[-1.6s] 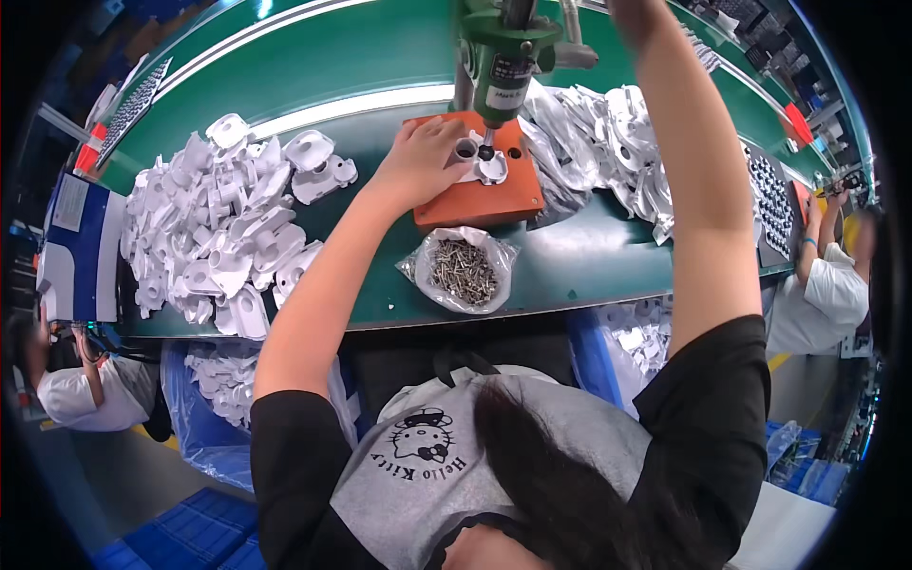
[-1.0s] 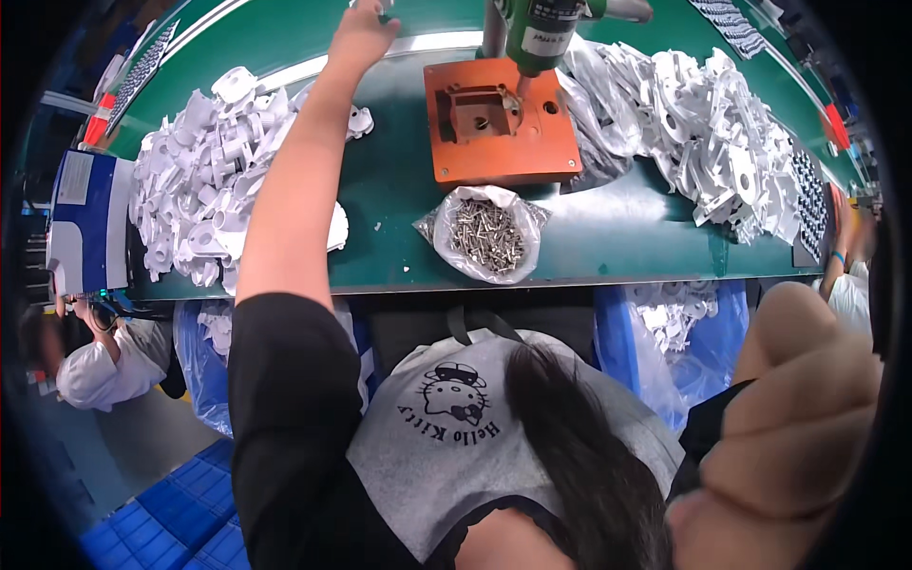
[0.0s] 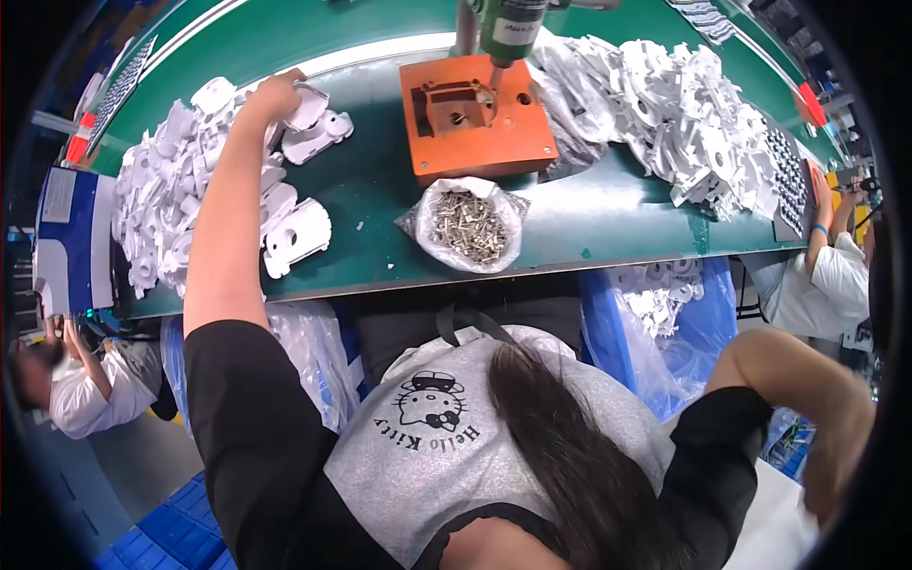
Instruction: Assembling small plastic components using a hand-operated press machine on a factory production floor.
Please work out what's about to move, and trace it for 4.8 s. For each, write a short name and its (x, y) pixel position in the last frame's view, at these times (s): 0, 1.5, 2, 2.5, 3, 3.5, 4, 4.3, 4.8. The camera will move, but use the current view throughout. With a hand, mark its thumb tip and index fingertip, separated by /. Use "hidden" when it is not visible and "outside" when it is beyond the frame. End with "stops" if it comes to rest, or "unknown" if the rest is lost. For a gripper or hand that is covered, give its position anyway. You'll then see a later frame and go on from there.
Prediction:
white plastic housing with tube socket: (304, 107) (441, 234) (455, 231) (499, 157) (472, 98) (459, 97) (452, 98) stops
flat white plastic cover plate: hidden (492, 224) (489, 232) (510, 178) hidden hidden hidden hidden hidden
small black wheel: hidden hidden hidden hidden hidden (526, 87) (496, 96) stops
left hand: (289, 100)/(302, 81) (448, 148)/(446, 186) (453, 162)/(460, 192) (479, 205)/(471, 165) (452, 127)/(457, 110) (450, 132)/(450, 122) (450, 135)/(452, 124) (458, 138)/(462, 125) (470, 144)/(462, 130)
right hand: (797, 454)/(790, 410) (474, 261)/(460, 143) (473, 261)/(455, 155) (515, 169)/(519, 110) (569, 113)/(566, 107) (537, 91)/(526, 76) (500, 94)/(502, 87) (502, 94)/(507, 86) (495, 114)/(493, 102)

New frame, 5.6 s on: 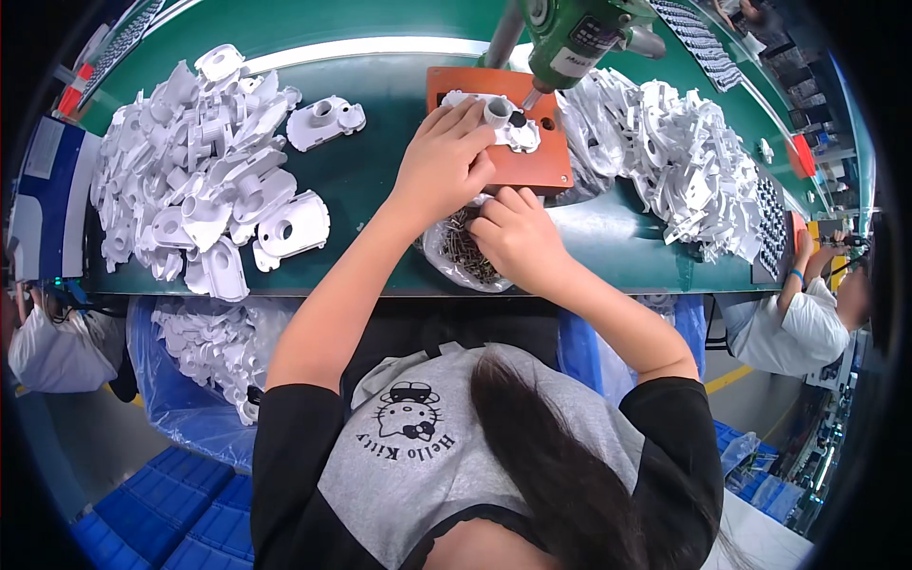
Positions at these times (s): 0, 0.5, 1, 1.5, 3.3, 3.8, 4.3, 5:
white plastic housing with tube socket: (494, 120) (497, 118) (495, 113) (497, 112) (490, 106) (493, 112) (507, 113) (604, 75)
metal press lever with red grip: hidden hidden hidden hidden outside (681, 161) (715, 4) (643, 2)
small black wheel: (517, 118) (517, 118) (517, 118) (519, 119) (518, 117) (518, 117) (518, 117) (441, 73)
left hand: (481, 151)/(486, 136) (481, 151)/(485, 136) (483, 152)/(483, 138) (482, 152)/(482, 140) (483, 154)/(483, 140) (485, 150)/(488, 136) (491, 143)/(483, 97) (434, 111)/(430, 66)
right hand: (481, 236)/(479, 227) (500, 219)/(498, 210) (546, 122)/(548, 117) (529, 113)/(535, 109) unknown

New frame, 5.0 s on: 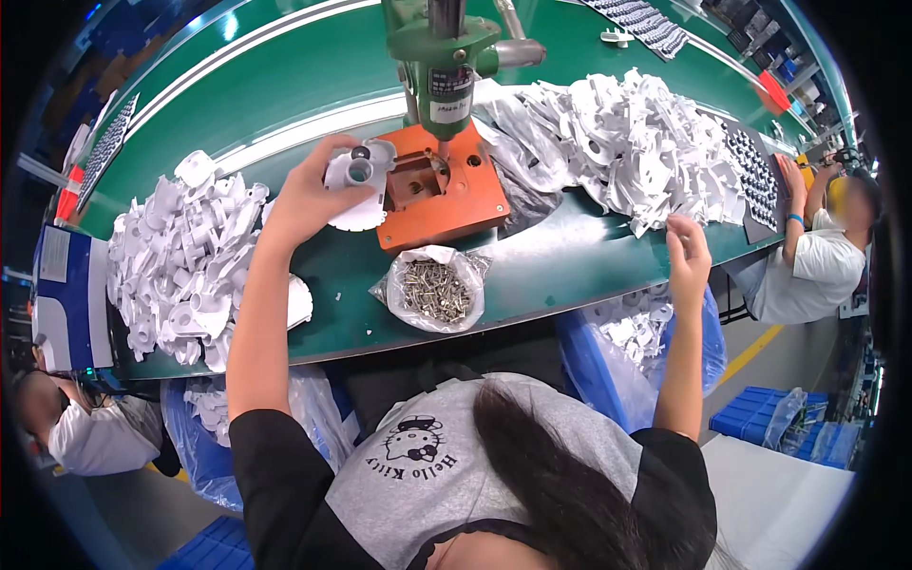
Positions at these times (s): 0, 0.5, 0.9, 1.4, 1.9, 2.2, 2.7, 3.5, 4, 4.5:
white plastic housing with tube socket: (359, 180) (296, 108) (363, 73) (363, 73) (363, 73) (363, 73) (363, 73) (363, 73) (363, 73) hidden
white plastic housing with tube socket: (295, 208) (295, 208) (305, 205) (355, 207) (435, 262) (438, 244) (424, 172) stops
flat white plastic cover plate: hidden (640, 217) (662, 220) (639, 223) (463, 258) (417, 221) hidden hidden hidden hidden
small black wheel: hidden hidden hidden hidden hidden hidden hidden (480, 151) (439, 166) (442, 166)
left hand: (366, 187)/(355, 145) (314, 116)/(287, 100) (308, 216)/(303, 188) (335, 203)/(338, 187) (435, 266)/(428, 236) (428, 258)/(423, 246) (422, 194)/(423, 182) (432, 206)/(429, 182) (442, 215)/(430, 185) (441, 214)/(430, 183)
right hand: (669, 229)/(669, 215) (632, 216)/(641, 202) (657, 216)/(671, 223) (650, 216)/(647, 197) (476, 248)/(467, 217) (476, 241)/(478, 203) (532, 157)/(530, 154) (492, 151)/(484, 141) (454, 179)/(449, 165) (491, 246)/(485, 237)

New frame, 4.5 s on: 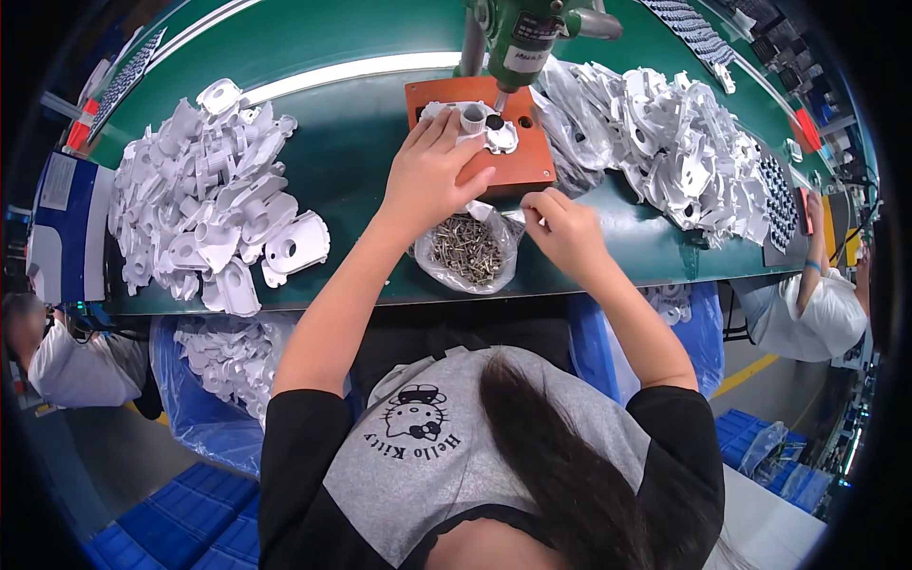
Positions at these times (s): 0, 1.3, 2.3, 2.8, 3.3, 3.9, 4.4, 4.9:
white plastic housing with tube socket: (473, 125) (474, 126) (467, 122) (464, 124) (462, 124) (469, 122) (510, 123) (383, 42)
metal press lever with red grip: hidden hidden hidden hidden outside (654, 142) outside outside
left hand: (485, 170)/(479, 136) (488, 169)/(480, 138) (489, 170)/(481, 139) (488, 170)/(483, 139) (491, 172)/(485, 141) (484, 173)/(477, 139) (461, 132)/(456, 96) (374, 54)/(353, 38)
right hand: (529, 213)/(526, 202) (543, 133)/(547, 119) (512, 144)/(505, 121) (509, 159)/(502, 121) outside (698, 329)/(672, 315) outside (718, 211)/(736, 205)

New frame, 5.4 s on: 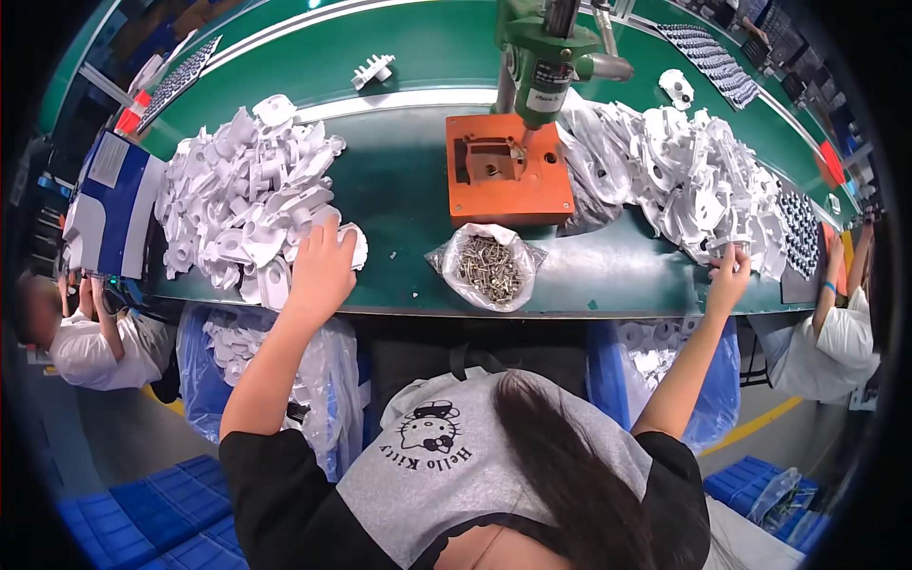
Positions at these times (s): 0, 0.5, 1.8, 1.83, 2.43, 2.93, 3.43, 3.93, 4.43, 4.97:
white plastic housing with tube socket: (342, 248) (430, 236) (505, 255) (504, 251) (497, 161) (498, 155) (508, 154) stops
flat white plastic cover plate: (737, 239) (662, 247) (523, 260) (522, 256) hidden hidden hidden hidden hidden hidden
left hand: (346, 265)/(350, 236) (399, 260)/(419, 249) (489, 277)/(509, 259) (487, 272)/(503, 251) (474, 181)/(477, 168) (479, 177)/(488, 168) (490, 177)/(495, 168) (510, 205)/(496, 177) stops
right hand: (730, 244)/(730, 248) (686, 237)/(675, 233) (524, 228)/(525, 238) (524, 225)/(527, 233) (601, 174)/(600, 171) (601, 167)/(600, 167) (601, 162)/(603, 158) (546, 149)/(545, 143) (531, 151)/(538, 135) (498, 281)/(497, 267)

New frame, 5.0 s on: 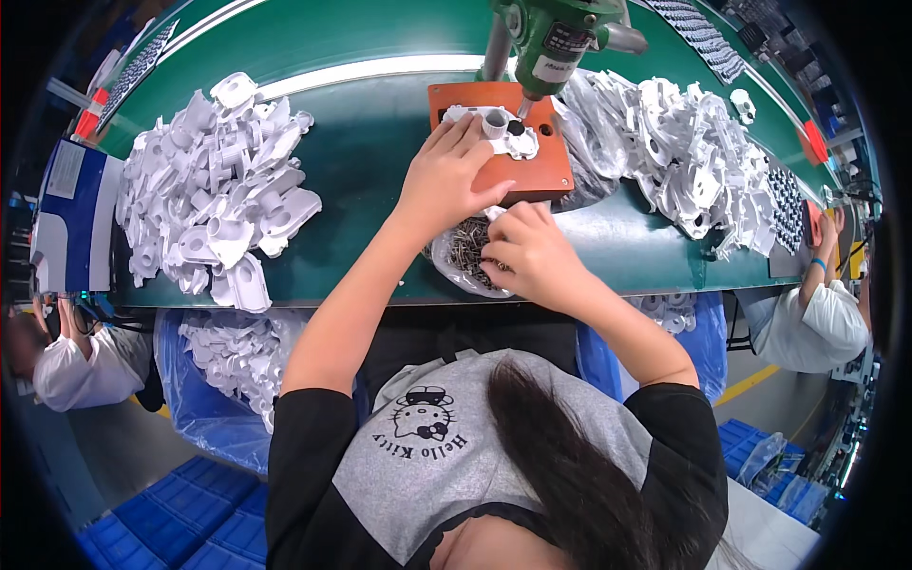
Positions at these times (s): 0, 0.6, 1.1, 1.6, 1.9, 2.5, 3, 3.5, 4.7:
white plastic housing with tube socket: (493, 130) (496, 130) (496, 130) (495, 130) (494, 130) (466, 118) (503, 129) (497, 131) (456, 17)
metal press lever with red grip: hidden hidden hidden hidden hidden outside (670, 158) outside (621, 3)
left hand: (505, 182)/(485, 148) (507, 182)/(485, 148) (506, 179)/(486, 150) (506, 182)/(486, 149) (506, 183)/(486, 152) (517, 170)/(502, 141) (506, 185)/(489, 145) (476, 126)/(475, 102) (252, 191)/(240, 177)
right hand: (491, 264)/(489, 250) (491, 254)/(490, 249) (538, 121)/(536, 122) (532, 114)/(527, 116) (528, 121)/(527, 112) (675, 18)/(670, 13) (682, 330)/(673, 319) outside (713, 246)/(740, 219)

